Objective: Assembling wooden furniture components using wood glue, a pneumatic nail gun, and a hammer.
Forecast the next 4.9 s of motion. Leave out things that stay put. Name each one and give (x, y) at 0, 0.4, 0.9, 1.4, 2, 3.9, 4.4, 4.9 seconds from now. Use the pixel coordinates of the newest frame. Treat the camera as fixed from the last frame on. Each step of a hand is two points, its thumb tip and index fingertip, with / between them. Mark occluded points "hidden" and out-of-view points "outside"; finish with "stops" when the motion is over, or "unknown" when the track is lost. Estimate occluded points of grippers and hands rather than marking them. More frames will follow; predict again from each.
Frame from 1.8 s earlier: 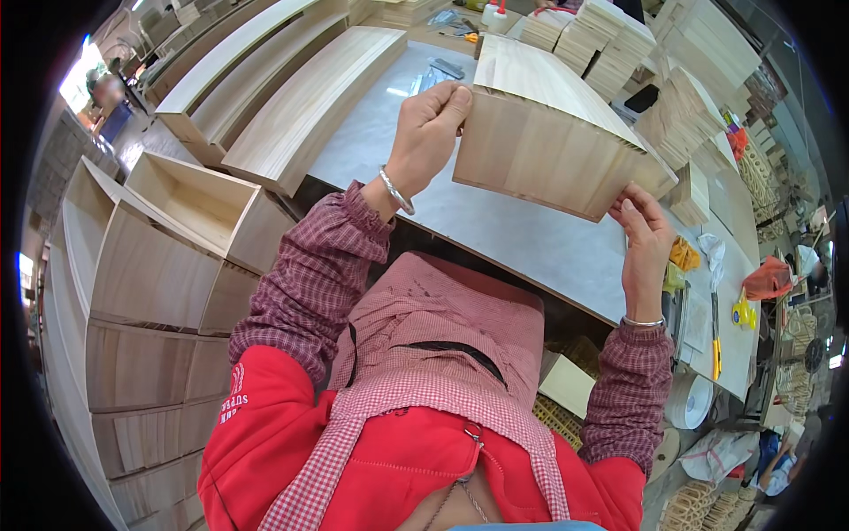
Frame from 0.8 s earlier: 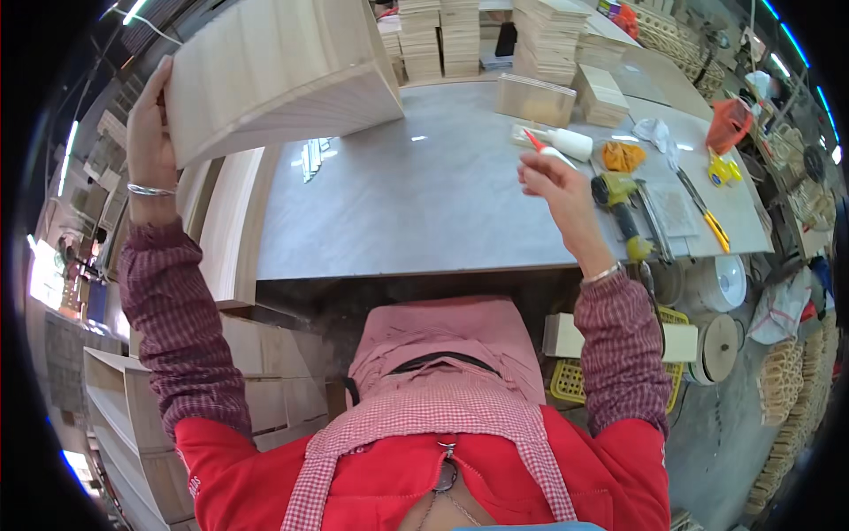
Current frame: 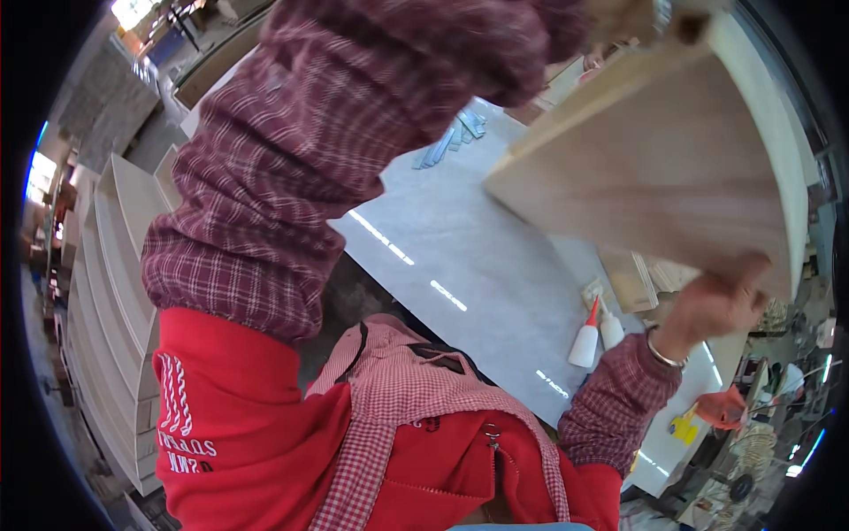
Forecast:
open wooden box frame: (663, 166) (642, 149) (661, 191) (662, 193) (664, 150) (683, 49) (680, 47) (684, 61)
claw hammer: hidden hidden hidden hidden outside (768, 43) (749, 27) hidden
left hand: outside/(693, 11) outside/(652, 4) (497, 46)/(495, 56) (508, 77)/(508, 83) outside (684, 83)/(700, 36) (683, 81)/(700, 31) (680, 73)/(697, 27)
right hand: (762, 262)/(767, 244) (801, 288)/(799, 254) (806, 283)/(802, 258) (765, 243)/(760, 229) (805, 270)/(802, 245) (785, 92)/(785, 74) (774, 78)/(773, 50) unknown

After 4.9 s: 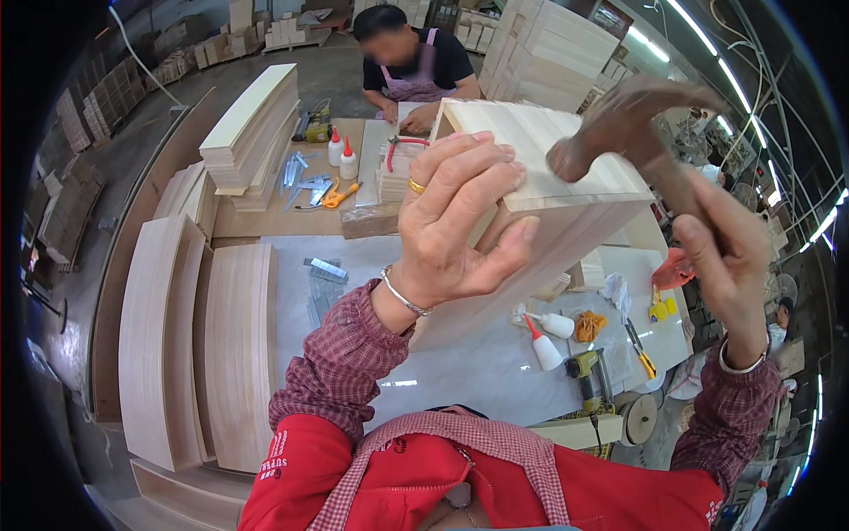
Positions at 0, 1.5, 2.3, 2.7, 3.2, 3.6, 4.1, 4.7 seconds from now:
open wooden box frame: (524, 219) (517, 225) (519, 223) (517, 220) (508, 224) (504, 201) (251, 237) (144, 304)
claw hammer: (657, 157) (651, 185) (689, 204) (702, 200) (686, 204) (686, 181) (665, 263) (534, 298)
left hand: (522, 224)/(525, 176) (515, 221)/(519, 174) (509, 221)/(511, 175) (503, 219)/(507, 173) (481, 250)/(439, 174) (450, 305)/(435, 298) (174, 224)/(173, 198) (80, 294)/(79, 306)
right hand: (683, 216)/(674, 159) (662, 235)/(662, 188) (697, 243)/(700, 202) (702, 235)/(705, 205) (686, 242)/(686, 213) (695, 215)/(693, 199) (656, 255)/(649, 257) (550, 303)/(546, 309)

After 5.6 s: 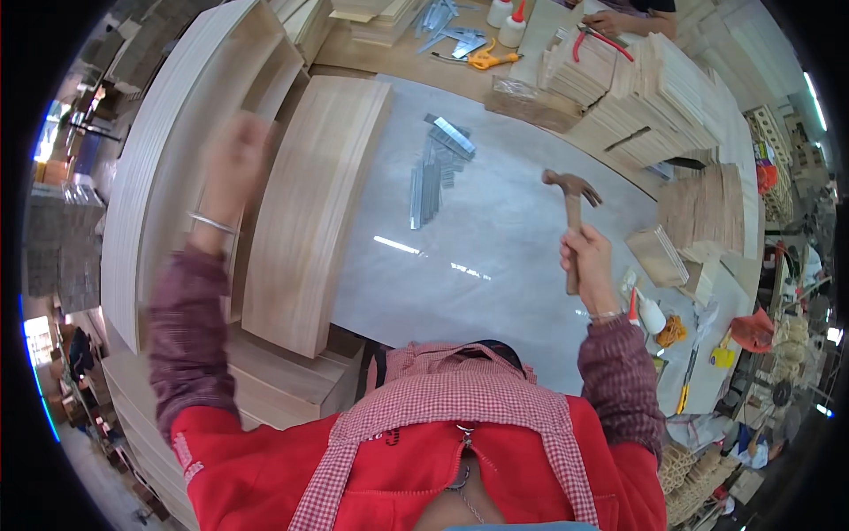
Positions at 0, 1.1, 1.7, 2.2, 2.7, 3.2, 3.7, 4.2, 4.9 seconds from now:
claw hammer: (573, 223) (474, 98) (468, 106) (468, 106) (468, 106) hidden hidden hidden hidden
long wooden plank: (312, 206) (312, 206) (306, 209) (305, 209) (319, 219) (470, 212) (506, 228) stops
left hand: (261, 130)/(262, 131) (444, 286)/(442, 284) (269, 271)/(261, 265) (258, 271)/(244, 275) (275, 272)/(270, 289) (426, 284)/(417, 281) (458, 291)/(445, 274) (501, 405)/(509, 394) (566, 388)/(566, 376)
right hand: (568, 235)/(565, 232) (479, 122)/(482, 114) (453, 170)/(451, 162) (335, 314)/(333, 295) (359, 301)/(360, 288) (503, 305)/(507, 283) (541, 312)/(552, 295) (506, 412)/(503, 407) (565, 390)/(562, 390)

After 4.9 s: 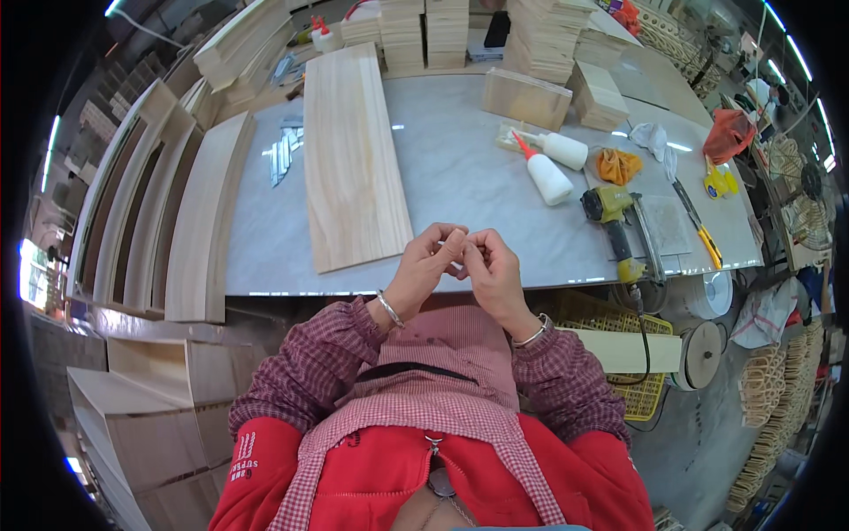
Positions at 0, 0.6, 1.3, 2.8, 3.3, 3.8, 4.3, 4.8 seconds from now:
long wooden plank: (352, 153) (352, 153) (352, 153) (364, 176) (366, 188) (372, 194) stops
small wooden end panel: (524, 101) (524, 101) (516, 92) (449, 286) (386, 254) stops
left hand: (460, 236)/(465, 235) (487, 107)/(471, 100) (460, 101)/(456, 91) (302, 203)/(307, 198) (297, 197)/(303, 195) (304, 201)/(309, 198) (306, 201)/(311, 199) (307, 209)/(309, 200)
right hand: (466, 246)/(463, 249) (575, 119)/(581, 122) (568, 111)/(569, 104) (508, 270)/(505, 267) (442, 240)/(439, 238) (439, 238)/(435, 235) unknown

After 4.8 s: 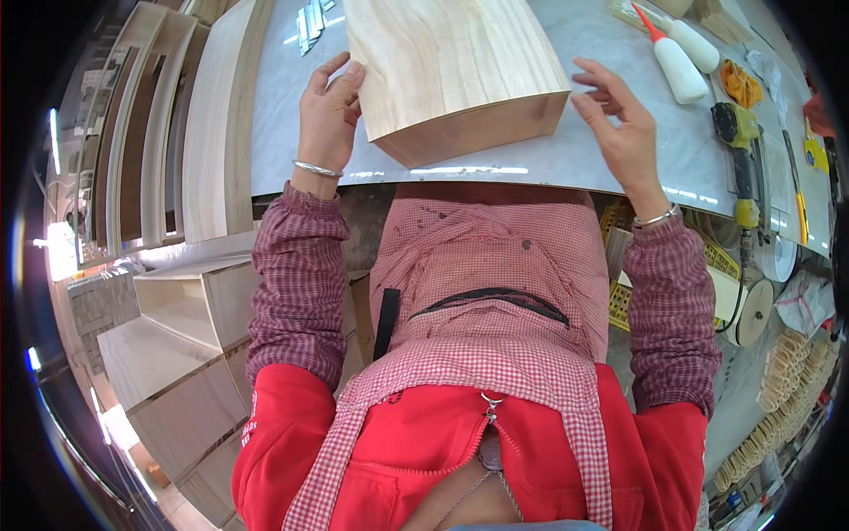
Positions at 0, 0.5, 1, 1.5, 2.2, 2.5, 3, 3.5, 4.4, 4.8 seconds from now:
small wooden end panel: (471, 130) (475, 133) (482, 133) (481, 133) (482, 134) (481, 132) (481, 131) (478, 131) (505, 129) (505, 127)
left hand: (352, 70)/(354, 61) (401, 141)/(389, 109) (403, 145)/(391, 116) stops
right hand: (568, 95)/(561, 76) (568, 103)/(558, 84) (580, 114)/(578, 98) (576, 114)/(579, 100) (578, 115)/(579, 100) (577, 113)/(578, 100) (577, 107)/(572, 98) (573, 111)/(569, 96) (571, 110)/(559, 88) (569, 113)/(557, 89)

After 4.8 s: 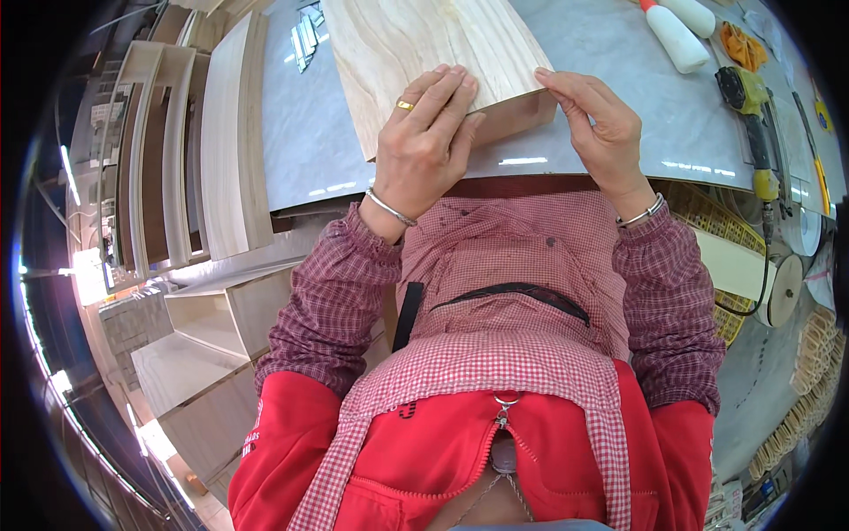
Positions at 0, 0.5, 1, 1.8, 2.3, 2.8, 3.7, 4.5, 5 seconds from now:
small wooden end panel: (497, 122) (491, 125) (478, 135) (487, 124) (497, 123) (505, 117) (499, 123) (509, 120) (502, 120)
yellow pneumatic nail gun: (752, 126) (752, 126) (752, 126) (752, 115) (769, 122) (651, 144) (627, 136) (602, 128) (504, 136)
left hand: (469, 114)/(481, 81) (453, 121)/(468, 88) (439, 136)/(453, 98) (452, 120)/(461, 87) (468, 113)/(473, 80) (482, 104)/(479, 71) (473, 109)/(471, 83) (479, 105)/(479, 78) (479, 101)/(480, 76)
right hand: (561, 99)/(541, 76) (549, 97)/(536, 71) (538, 108)/(517, 88) (757, 146)/(766, 121) (765, 150)/(770, 136) (659, 153)/(669, 156) (656, 155)/(666, 163) (637, 162)/(645, 162) (572, 172)/(587, 182)

